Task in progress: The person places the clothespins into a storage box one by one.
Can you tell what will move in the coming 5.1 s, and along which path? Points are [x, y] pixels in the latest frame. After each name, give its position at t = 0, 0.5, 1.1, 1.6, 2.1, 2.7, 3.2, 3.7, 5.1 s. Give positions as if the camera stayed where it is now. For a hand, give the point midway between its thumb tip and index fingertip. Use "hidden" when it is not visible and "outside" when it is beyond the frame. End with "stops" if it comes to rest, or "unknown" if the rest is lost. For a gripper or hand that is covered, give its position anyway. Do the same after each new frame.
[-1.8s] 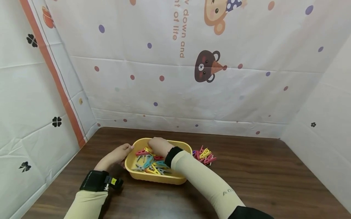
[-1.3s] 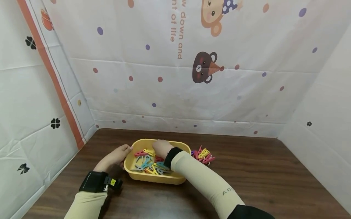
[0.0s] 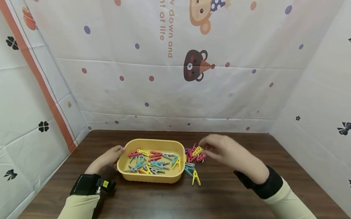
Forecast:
yellow clothespin: [196, 177] [196, 177] [196, 175] [198, 177] [195, 152] [142, 145] [141, 151] hidden [152, 153]
right hand: [202, 152] [196, 179] [196, 181] [199, 183] [192, 156] [142, 149] [142, 154] [148, 157] [203, 160]

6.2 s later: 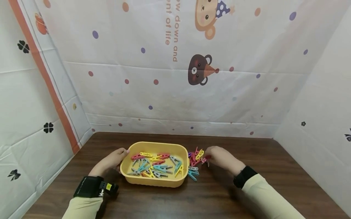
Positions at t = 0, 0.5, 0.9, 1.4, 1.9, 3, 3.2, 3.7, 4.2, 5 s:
red clothespin: [206, 159] [181, 128] [146, 147] [144, 153] hidden [156, 158] stops
pale gray clothespin: hidden [206, 160] [206, 160] [206, 160] [206, 160] [206, 160] [206, 160] [206, 160] [208, 163] [188, 132]
right hand: [206, 160] [180, 133] [147, 151] [144, 158] [152, 157] [197, 140] [205, 149] [209, 163] [209, 164] [189, 135]

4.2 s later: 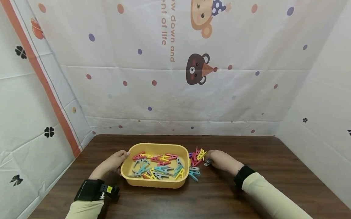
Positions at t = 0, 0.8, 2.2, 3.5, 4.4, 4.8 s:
pale gray clothespin: [208, 162] [187, 132] [150, 159] stops
right hand: [210, 164] [188, 135] [154, 160] [201, 143] [202, 157] [203, 153]

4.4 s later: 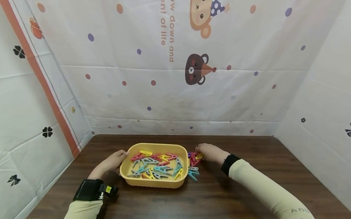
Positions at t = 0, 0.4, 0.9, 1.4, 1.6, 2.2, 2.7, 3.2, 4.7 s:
yellow clothespin: [199, 156] [200, 153] [162, 134] [138, 153] [135, 162] [136, 166] [138, 165] stops
right hand: [201, 158] [201, 154] [164, 137] [139, 155] [136, 164] [139, 168] [139, 157] [172, 127] [206, 157]

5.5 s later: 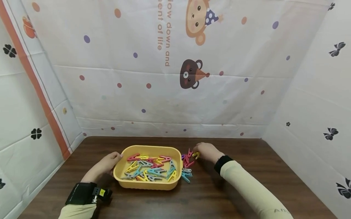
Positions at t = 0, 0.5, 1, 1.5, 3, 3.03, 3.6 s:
yellow clothespin: [196, 155] [162, 137] [144, 155] hidden [143, 158] stops
right hand: [198, 155] [165, 140] [150, 160] [142, 167] [191, 154] [191, 154] [194, 153]

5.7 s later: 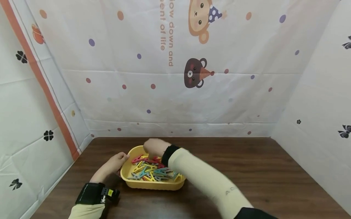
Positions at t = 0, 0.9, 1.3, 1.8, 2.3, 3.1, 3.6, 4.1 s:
teal clothespin: [192, 176] [192, 176] [191, 175] [191, 175] [191, 175] [187, 148] [158, 160] [159, 165]
right hand: [149, 156] [194, 181] [194, 181] [196, 181] [196, 182] [190, 155] [162, 159] [161, 161]

